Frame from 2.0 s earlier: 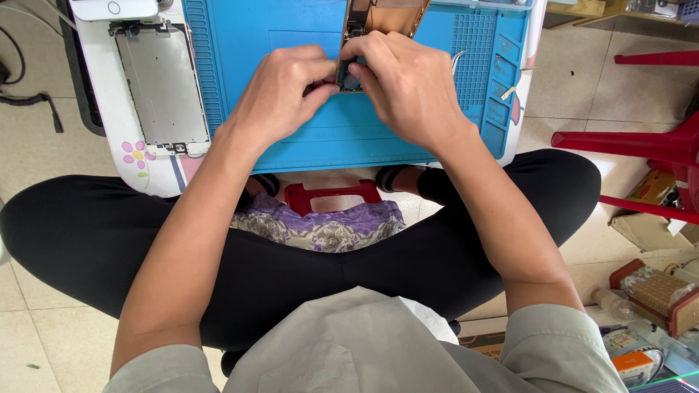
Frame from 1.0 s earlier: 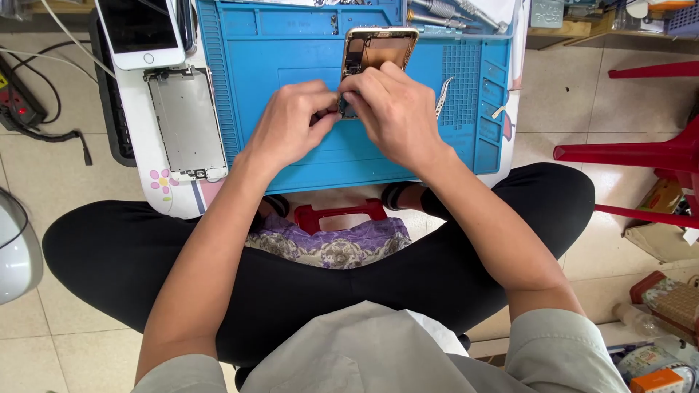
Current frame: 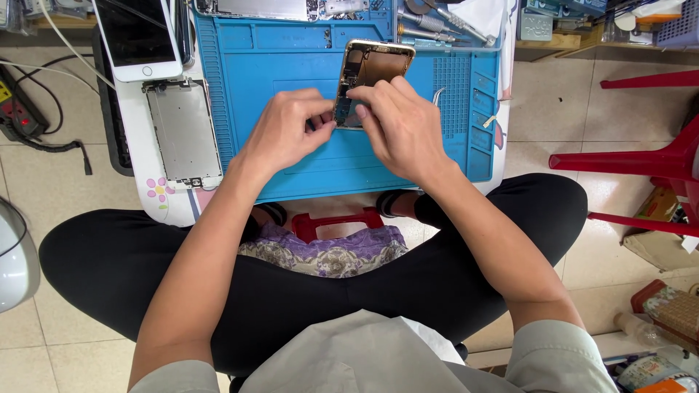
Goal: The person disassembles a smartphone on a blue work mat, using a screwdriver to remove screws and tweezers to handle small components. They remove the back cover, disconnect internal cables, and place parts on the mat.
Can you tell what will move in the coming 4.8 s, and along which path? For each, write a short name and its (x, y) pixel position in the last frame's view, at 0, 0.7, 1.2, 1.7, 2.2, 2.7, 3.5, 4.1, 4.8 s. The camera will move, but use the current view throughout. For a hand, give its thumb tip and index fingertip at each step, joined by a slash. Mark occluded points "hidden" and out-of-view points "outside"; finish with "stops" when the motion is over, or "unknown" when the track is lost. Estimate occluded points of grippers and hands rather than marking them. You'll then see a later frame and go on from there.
opened gold phone housing: (371, 83) (379, 87) (285, 125) (307, 118) (339, 182) (365, 183) (331, 147) (338, 143) (338, 142)
silver precision screwdriver: hidden (502, 50) (526, 60) (500, 76) (376, 163) (395, 150) (470, 65) (475, 1) outside
left hand: (328, 122)/(339, 114) (331, 122)/(342, 116) (299, 95)/(291, 93) (326, 92)/(327, 74) (346, 142)/(341, 106) (346, 141)/(358, 108) (315, 117)/(319, 96) (323, 106)/(326, 89) (321, 124)/(319, 106)
right hand: (361, 103)/(352, 97) (531, 19)/(511, 31) (537, 21)/(497, 44) (516, 32)/(468, 65) (356, 154)/(374, 187) (379, 148)/(390, 168) (494, 42)/(454, 56) (476, 4)/outside (480, 6)/outside

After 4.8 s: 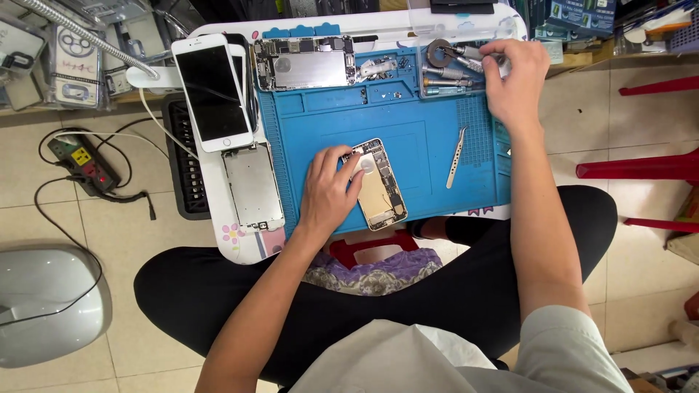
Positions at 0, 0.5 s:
right hand: (488, 60)/(484, 51) (595, 195)/(598, 188)

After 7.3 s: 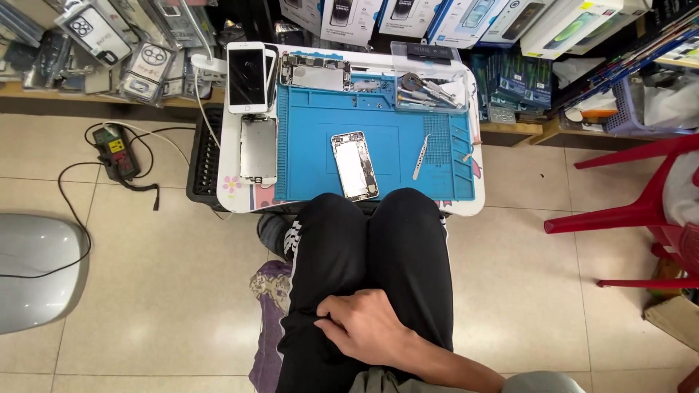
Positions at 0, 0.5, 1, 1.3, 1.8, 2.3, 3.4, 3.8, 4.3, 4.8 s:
curved metal tweezers: (421, 157) (421, 157) (421, 157) (421, 157) (421, 157) (423, 152) (420, 121) (413, 117) (414, 120) (410, 131)
right hand: (319, 318)/(325, 317) (302, 317)/(305, 313) (267, 317)/(256, 319) (343, 289)/(334, 280) (430, 160)/(423, 155) (425, 144)/(430, 148) (416, 129)/(403, 124) (413, 135)/(396, 123) (403, 140)/(403, 131) (405, 128)/(405, 126)

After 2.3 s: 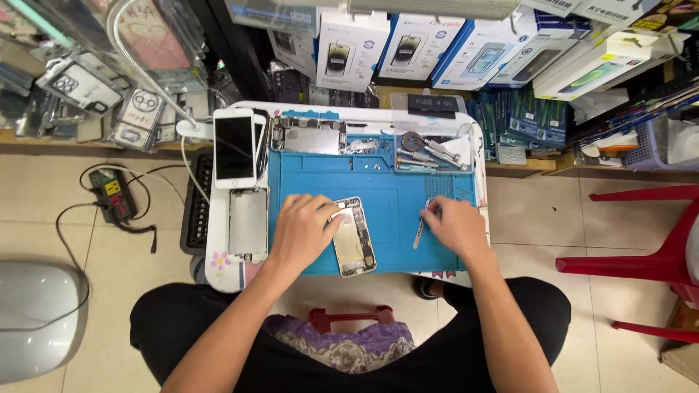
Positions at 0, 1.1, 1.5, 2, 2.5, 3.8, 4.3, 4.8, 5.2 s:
curved metal tweezers: (421, 226) (416, 200) (408, 196) (411, 192) (406, 211) (424, 246) (407, 242) (400, 208) (409, 201)
left hand: (339, 215)/(338, 213) (349, 211)/(349, 208) (351, 207)/(348, 207) (352, 202)/(353, 202) (349, 221)/(352, 208) (355, 206)/(358, 202) (354, 215)/(358, 205) (353, 226)/(360, 207) (347, 233)/(357, 207)
right hand: (424, 215)/(429, 216) (413, 204)/(399, 199) (410, 209)/(391, 197) (400, 207)/(399, 199) (401, 202)/(401, 197) (413, 239)/(410, 229) (400, 239)/(397, 236) (395, 216)/(408, 223) (403, 211)/(404, 214)

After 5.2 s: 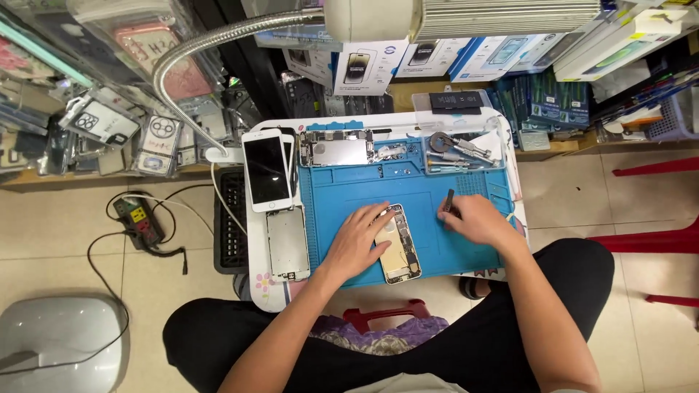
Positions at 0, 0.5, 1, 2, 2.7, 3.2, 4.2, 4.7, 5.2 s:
curved metal tweezers: (448, 205) (469, 228) (460, 222) (439, 187) (429, 186) (430, 186) (425, 193) (435, 185) (427, 191)
left hand: (387, 242)/(394, 216) (395, 248)/(395, 220) (393, 241)/(396, 215) (385, 215)/(381, 208) (389, 214)/(386, 206) (389, 215)/(386, 206) (389, 205)/(392, 207) stops
right hand: (441, 215)/(442, 218) (457, 232)/(454, 224) (453, 218)/(446, 221) (424, 186)/(428, 182) (416, 186)/(415, 183) (415, 186)/(415, 183) (409, 199)/(406, 197) (420, 189)/(418, 188) (416, 192)/(413, 188)

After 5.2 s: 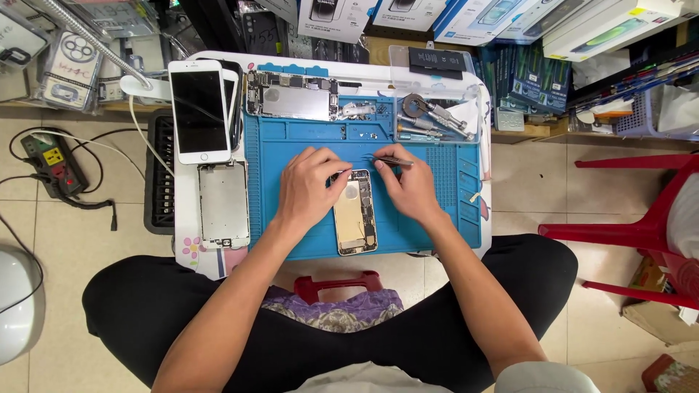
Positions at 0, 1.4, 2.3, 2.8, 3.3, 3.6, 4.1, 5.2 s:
curved metal tweezers: (392, 160) (389, 162) (409, 168) (402, 185) (399, 189) (397, 189) (394, 185) (391, 173)
right hand: (380, 160)/(376, 155) (378, 162)/(375, 156) (391, 159)/(390, 156) (379, 178)/(377, 175) (379, 179)/(374, 179) (376, 179)/(371, 180) (373, 179)/(369, 178) (373, 169)/(371, 165)

